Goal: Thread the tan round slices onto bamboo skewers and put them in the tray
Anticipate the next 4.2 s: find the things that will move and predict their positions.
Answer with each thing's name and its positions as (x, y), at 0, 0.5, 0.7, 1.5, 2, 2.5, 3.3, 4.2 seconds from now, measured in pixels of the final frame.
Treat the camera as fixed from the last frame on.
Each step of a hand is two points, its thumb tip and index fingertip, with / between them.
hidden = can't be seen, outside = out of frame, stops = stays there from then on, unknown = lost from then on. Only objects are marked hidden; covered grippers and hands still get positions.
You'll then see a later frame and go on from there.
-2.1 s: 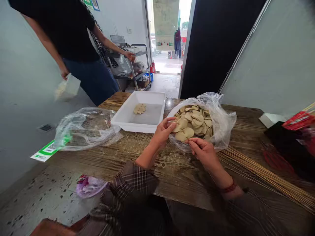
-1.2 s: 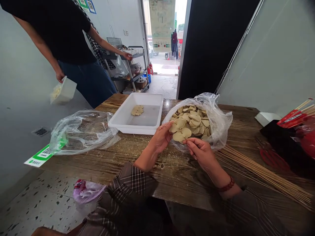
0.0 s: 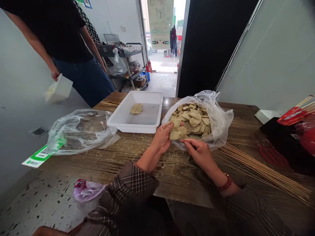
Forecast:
bamboo skewer loaded with tan slices: (177, 132) (181, 135) (180, 133) (197, 124) (195, 124) (187, 130) (183, 135) (183, 135)
tan round slice: hidden hidden hidden (184, 136) (186, 135) (174, 114) (168, 116) (170, 115)
left hand: (177, 123)/(180, 123) (181, 125)/(184, 126) (180, 124)/(183, 124) (181, 134)/(183, 130) (183, 134)/(181, 134) (172, 114)/(169, 112) (167, 116)/(166, 114) (170, 117)/(169, 116)
right hand: (185, 142)/(181, 143) (185, 140)/(185, 148) (184, 140)/(184, 146) (201, 131)/(196, 134) (200, 131)/(195, 134) (193, 139)/(189, 142) (190, 146)/(187, 149) (190, 144)/(187, 148)

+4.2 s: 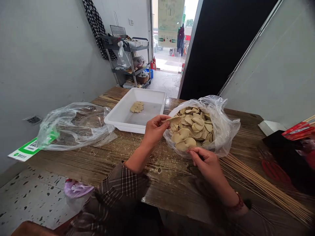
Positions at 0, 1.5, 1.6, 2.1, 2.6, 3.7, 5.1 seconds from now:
bamboo skewer loaded with tan slices: (184, 140) (184, 140) (184, 140) (184, 140) (184, 139) (179, 135) (182, 133)
tan round slice: (173, 119) (176, 123) (176, 123) (177, 123) (175, 128) (175, 124) (177, 125)
left hand: (172, 122)/(171, 119) (175, 125)/(172, 123) (175, 125)/(173, 123) (175, 126)/(172, 124) (176, 124)/(175, 122) (179, 124)/(179, 122) (181, 127)/(181, 125)
right hand: (190, 152)/(187, 155) (192, 154)/(188, 153) (192, 153)/(188, 153) (190, 152)/(186, 154) (192, 150)/(188, 153) (188, 152)/(183, 150) (190, 149)/(183, 149)

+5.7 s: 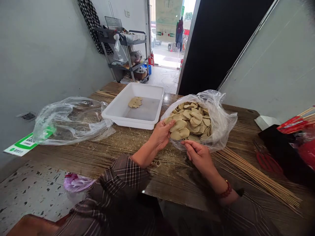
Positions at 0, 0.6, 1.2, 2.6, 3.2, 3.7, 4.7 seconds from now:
bamboo skewer loaded with tan slices: (179, 128) (181, 129) (199, 120) (221, 114) (217, 115) (215, 115) (197, 121)
tan round slice: (174, 119) (177, 120) (197, 111) (221, 105) (218, 107) (216, 107) (195, 112)
tan round slice: hidden hidden hidden (188, 129) (187, 129) (186, 128) (175, 123)
left hand: (179, 120)/(180, 119) (183, 123)/(182, 122) (177, 118)/(178, 117) (180, 137)/(193, 134) (183, 132)/(190, 127) (180, 132)/(188, 125) (175, 121)/(172, 118)
right hand: (186, 144)/(180, 145) (187, 143)/(181, 145) (203, 136)/(197, 135) (220, 130)/(212, 129) (217, 130)/(210, 129) (216, 131)/(208, 130) (202, 137)/(196, 137)

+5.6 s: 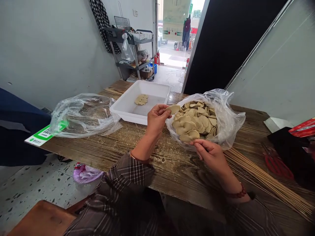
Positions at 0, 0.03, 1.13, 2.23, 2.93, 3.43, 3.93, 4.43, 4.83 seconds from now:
tan round slice: (173, 109) (173, 109) (175, 112) (175, 114) (176, 114) (178, 115) (179, 115) (175, 118) (176, 117)
left hand: (172, 110)/(168, 109) (172, 110)/(168, 109) (174, 114)/(174, 113) (174, 112)/(171, 111) (175, 114)/(173, 113) (176, 116)/(172, 114) (176, 111)/(175, 110) (178, 114)/(181, 113) (178, 113)/(180, 115)

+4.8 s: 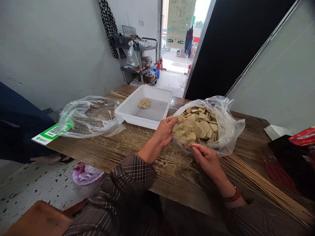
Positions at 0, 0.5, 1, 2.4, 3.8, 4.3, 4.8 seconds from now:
bamboo skewer loaded with tan slices: (185, 131) (183, 131) (186, 129) (156, 98) (149, 105) (152, 103) (152, 103)
tan round slice: (178, 121) (178, 122) (180, 117) (143, 91) hidden hidden hidden
left hand: (181, 117)/(183, 119) (181, 116)/(184, 118) (187, 122)/(188, 120) (191, 135)/(193, 137) (185, 139)/(181, 137) (188, 125)/(190, 126) (187, 124)/(189, 124)
right hand: (193, 148)/(188, 146) (193, 147)/(187, 147) (194, 146)/(188, 145) (161, 107)/(161, 110) (148, 107)/(147, 106) (229, 137)/(224, 136) (234, 176)/(231, 174)

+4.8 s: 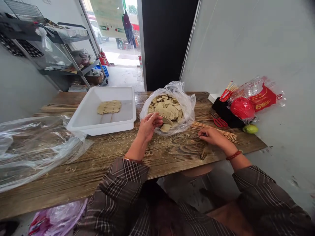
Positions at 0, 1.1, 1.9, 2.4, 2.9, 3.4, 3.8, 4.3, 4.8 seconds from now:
thin bamboo skewer: (209, 135) (188, 130) (186, 135) (188, 136) (183, 135) (179, 134) stops
left hand: (158, 113)/(159, 114) (156, 116)/(157, 114) (159, 121)/(160, 122) (159, 121)/(158, 122) (161, 117)/(157, 116) (162, 117)/(157, 117) (161, 117)/(157, 116) (162, 118)/(160, 117) (163, 118)/(160, 118)
right hand: (201, 137)/(199, 137) (173, 117)/(171, 120) (171, 118)/(170, 122) (174, 115)/(173, 120) (170, 121)/(168, 125) (168, 127)/(163, 126) stops

